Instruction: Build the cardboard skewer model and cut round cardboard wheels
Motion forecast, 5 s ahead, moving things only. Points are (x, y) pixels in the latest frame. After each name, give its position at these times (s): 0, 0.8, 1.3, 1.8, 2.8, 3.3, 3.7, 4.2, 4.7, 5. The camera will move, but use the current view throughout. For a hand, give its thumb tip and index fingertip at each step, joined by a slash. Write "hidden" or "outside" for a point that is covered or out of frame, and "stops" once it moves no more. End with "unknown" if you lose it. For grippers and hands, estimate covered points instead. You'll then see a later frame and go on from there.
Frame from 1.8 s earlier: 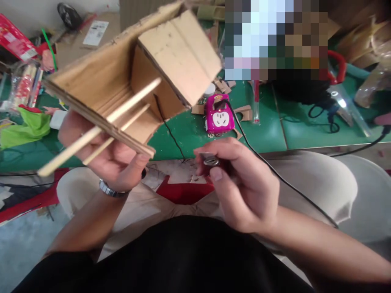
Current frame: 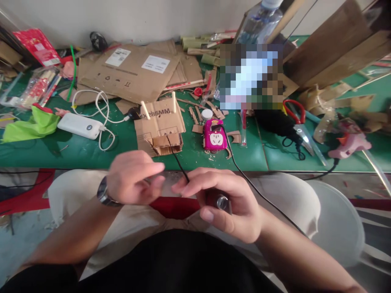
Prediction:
black string: (182, 169) (176, 146) (172, 147) (155, 177) (299, 81) (151, 199) (160, 160) (144, 123) (144, 133) (151, 146)
small red tool with metal end: (217, 200) (239, 158) (232, 160) (185, 197) (195, 199) (205, 202) (229, 165) (254, 124) (210, 167) (207, 165)
right hand: (197, 215)/(182, 199) (222, 151)/(211, 146) (212, 154)/(204, 150) (171, 205)/(162, 202) unknown

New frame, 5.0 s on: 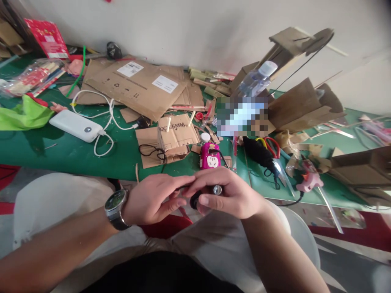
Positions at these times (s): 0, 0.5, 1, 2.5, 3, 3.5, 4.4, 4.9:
black string: (160, 163) (172, 166) (164, 168) (171, 168) (173, 164) (176, 166) (162, 158) (161, 156)
small red tool with metal end: (214, 190) (225, 169) (208, 182) (211, 171) (211, 173) (218, 170) (202, 180) (194, 173)
left hand: (187, 201)/(198, 180) (169, 169)/(162, 187) (182, 186)/(182, 179) (175, 173)/(175, 176) (172, 168)/(170, 172) (173, 168)/(169, 171) (177, 176)/(180, 179) (173, 169)/(174, 171)
right hand: (198, 203)/(187, 199) (206, 167)/(197, 169) (190, 186)/(183, 186) (188, 171)/(187, 172) (186, 174)/(184, 163) (194, 165)/(193, 166) (184, 175)/(183, 182) (182, 173)/(180, 172)

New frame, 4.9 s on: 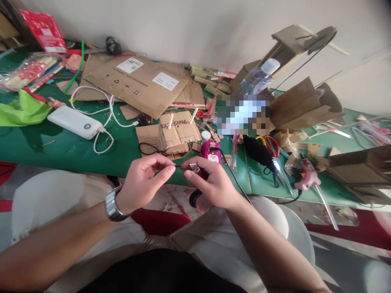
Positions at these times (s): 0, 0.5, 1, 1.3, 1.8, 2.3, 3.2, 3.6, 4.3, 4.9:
small red tool with metal end: (195, 170) (196, 175) (195, 178) (195, 179) (195, 179) (194, 179) (194, 180) (194, 180) (194, 180) (187, 190)
left hand: (175, 166)/(175, 169) (173, 166)/(173, 170) (176, 170)/(175, 176) (177, 171)/(176, 175) (177, 172)/(176, 175) (176, 171)/(175, 175) (176, 171)/(175, 176) (176, 170)/(177, 170) (177, 172)/(176, 174) (176, 174)/(174, 178)
right hand: (183, 170)/(181, 169) (183, 172)/(175, 168) (182, 176)/(170, 164) (183, 175)/(174, 171) (183, 174)/(180, 166) (183, 175)/(177, 167) (182, 175)/(174, 169) (182, 175)/(177, 171) (181, 176)/(179, 171) (181, 172)/(179, 174)

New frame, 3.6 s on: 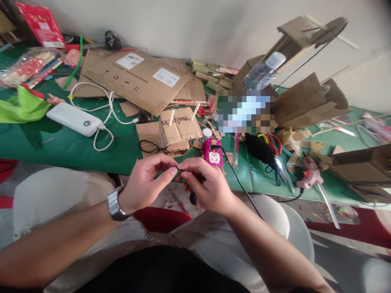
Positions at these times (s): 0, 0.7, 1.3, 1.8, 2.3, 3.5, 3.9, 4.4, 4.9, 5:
small red tool with metal end: (195, 177) (195, 178) (188, 188) (190, 194) (190, 191) (188, 192) (186, 192) (186, 192) (189, 185) (189, 184)
left hand: (177, 168)/(178, 167) (178, 170)/(177, 172) (177, 172)/(175, 176) (178, 173)/(179, 175) (177, 171)/(179, 171) (179, 168)/(178, 172) (180, 169)/(180, 173) (180, 171)/(181, 173) (179, 172)/(179, 173) (178, 170)/(177, 174)
right hand: (183, 173)/(178, 168) (182, 174)/(179, 169) (182, 170)/(180, 172) (176, 175)/(181, 189) (174, 176)/(183, 191) (179, 171)/(180, 190) (178, 172)/(182, 192) (179, 173)/(184, 192) (176, 176)/(185, 190) (175, 176)/(184, 189)

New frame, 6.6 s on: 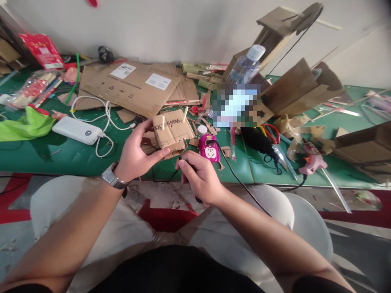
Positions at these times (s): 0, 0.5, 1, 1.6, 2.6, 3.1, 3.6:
cardboard box model with wooden skewers: (171, 133) (168, 135) (181, 133) (177, 134) (179, 135) (180, 137) (190, 147)
black string: (174, 173) (187, 171) (174, 168) (170, 173) (175, 153) (182, 172) hidden
left hand: (170, 152)/(156, 120) (172, 158)/(148, 124) (163, 155)/(158, 133) (177, 144)/(166, 115) unknown
right hand: (179, 159)/(178, 171) (192, 154)/(186, 160) (185, 159)/(178, 163) (179, 162)/(177, 169) (183, 159)/(184, 171) (187, 161)/(186, 169) (189, 163)/(188, 174)

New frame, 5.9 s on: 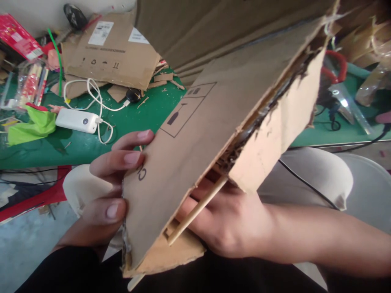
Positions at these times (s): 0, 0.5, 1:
right hand: (178, 202)/(155, 194) (178, 198)/(156, 190) (190, 138)/(183, 143)

